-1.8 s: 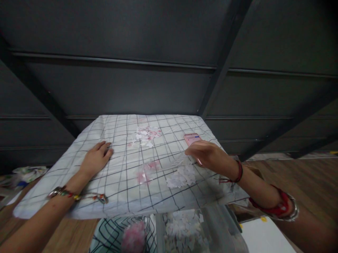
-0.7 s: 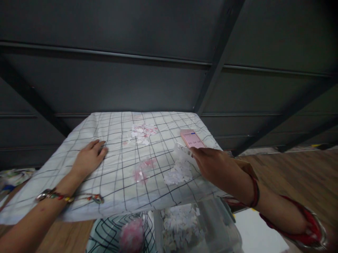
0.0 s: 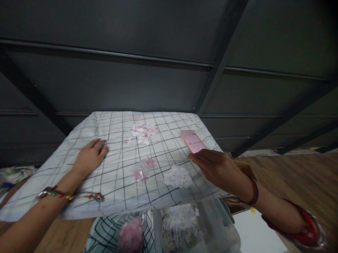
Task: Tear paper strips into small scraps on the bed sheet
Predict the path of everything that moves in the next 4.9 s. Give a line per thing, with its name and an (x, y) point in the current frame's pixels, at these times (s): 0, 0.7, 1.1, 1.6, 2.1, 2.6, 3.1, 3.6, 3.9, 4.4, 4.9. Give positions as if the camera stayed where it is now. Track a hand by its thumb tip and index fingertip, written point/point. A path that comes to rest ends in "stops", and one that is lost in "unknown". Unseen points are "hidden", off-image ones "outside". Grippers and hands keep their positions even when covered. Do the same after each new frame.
translucent slotted plastic scraper: (182, 160) (183, 167) (180, 166) (196, 199) (195, 173) (213, 203) (159, 146) (146, 154) (139, 165) (163, 149) (131, 186)
pile of white paper scraps: (178, 176) (179, 179) (178, 182) (176, 219) (179, 219) stops
pile of pink scraps: (144, 170) (144, 170) (144, 170) (144, 170) (144, 170) (144, 170) (144, 170) (144, 170) (138, 179) (139, 186) (131, 198)
right hand: (201, 160)/(189, 162) (200, 157)/(192, 164) (196, 155)/(188, 162) (215, 188)/(208, 194) (221, 169)/(206, 173) (250, 206)/(222, 206) (176, 147)/(169, 149) (165, 155)/(154, 157) (150, 158)/(148, 163) (180, 150)/(171, 150) (148, 192)/(140, 189)

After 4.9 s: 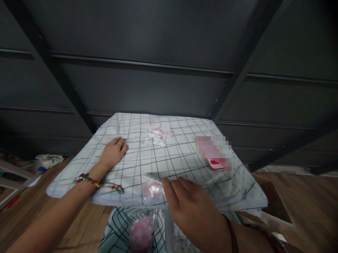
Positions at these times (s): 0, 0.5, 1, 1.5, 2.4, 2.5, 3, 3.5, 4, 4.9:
translucent slotted plastic scraper: (154, 180) (141, 206) (180, 136) (181, 135) (176, 139) (177, 142) (178, 143) (179, 143) (176, 142) (176, 138)
pile of pink scraps: (153, 191) (138, 228) (138, 228) hidden hidden hidden hidden hidden hidden hidden
small clump of white paper scraps: hidden hidden hidden (163, 143) (162, 146) (163, 147) (162, 152) stops
left hand: (126, 145)/(126, 141) (126, 145)/(126, 141) (126, 145)/(126, 141) (127, 144)/(125, 142) (134, 132)/(130, 132) stops
right hand: (169, 188)/(162, 184) (167, 217)/(155, 209) (195, 134)/(188, 133) (198, 130)/(187, 131) (191, 136)/(183, 139) (191, 137)/(184, 141) (191, 139)/(184, 141) (191, 139)/(184, 140) (189, 139)/(181, 141) (189, 136)/(181, 138)

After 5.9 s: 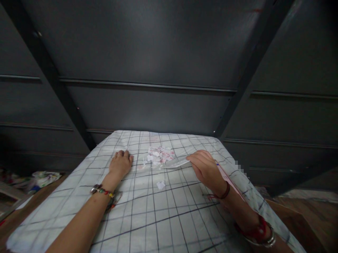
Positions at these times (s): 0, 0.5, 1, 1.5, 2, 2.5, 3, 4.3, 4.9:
translucent slotted plastic scraper: (175, 164) (168, 164) (165, 167) (174, 172) (175, 175) (180, 174) (181, 176) (185, 174) (185, 175)
right hand: (192, 161)/(184, 163) (186, 162)/(176, 163) (182, 165)/(174, 170) (192, 166)/(181, 170) (194, 169)/(184, 173) (200, 168)/(192, 171) (200, 170)/(189, 171) (201, 164)/(197, 170) (202, 165)/(198, 169)

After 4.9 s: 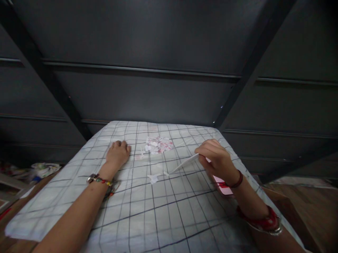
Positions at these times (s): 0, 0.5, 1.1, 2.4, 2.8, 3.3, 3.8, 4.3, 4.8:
translucent slotted plastic scraper: (183, 164) (177, 166) (161, 149) (149, 148) (152, 148) (160, 149) (159, 155) (154, 152) (148, 151)
right hand: (201, 154)/(196, 158) (192, 160)/(184, 163) (178, 148)/(171, 149) (165, 144)/(157, 147) (169, 143)/(161, 146) (179, 146)/(171, 150) (180, 155)/(173, 159) (173, 150)/(163, 152) (163, 146)/(156, 148)

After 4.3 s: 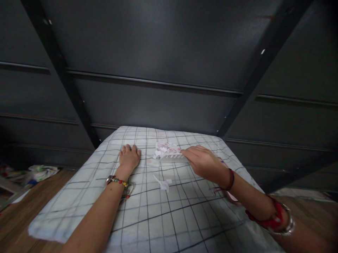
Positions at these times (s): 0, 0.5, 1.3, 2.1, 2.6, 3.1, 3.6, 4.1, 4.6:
translucent slotted plastic scraper: (172, 156) (166, 155) (162, 157) (181, 159) (177, 158) (186, 161) (188, 164) (189, 168) (187, 164)
right hand: (190, 155)/(180, 156) (180, 151)/(172, 153) (178, 150)/(169, 153) (195, 148)/(185, 154) (192, 148)/(182, 153) (198, 147)/(189, 154) (198, 149)/(189, 155) (199, 153)/(190, 159) (202, 151)/(190, 155)

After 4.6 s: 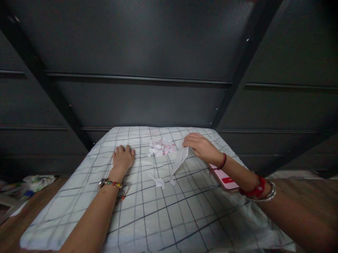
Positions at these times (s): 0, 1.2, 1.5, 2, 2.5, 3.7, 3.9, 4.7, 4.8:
translucent slotted plastic scraper: (180, 159) (169, 165) (166, 142) (156, 151) (164, 153) (178, 157) (183, 143) (187, 145) (186, 149)
right hand: (193, 145)/(182, 150) (183, 148)/(172, 155) (184, 138)/(171, 138) (168, 146)/(161, 148) (180, 146)/(169, 149) (188, 144)/(180, 150) (198, 137)/(187, 139) (205, 141)/(193, 141) (204, 143)/(191, 145)

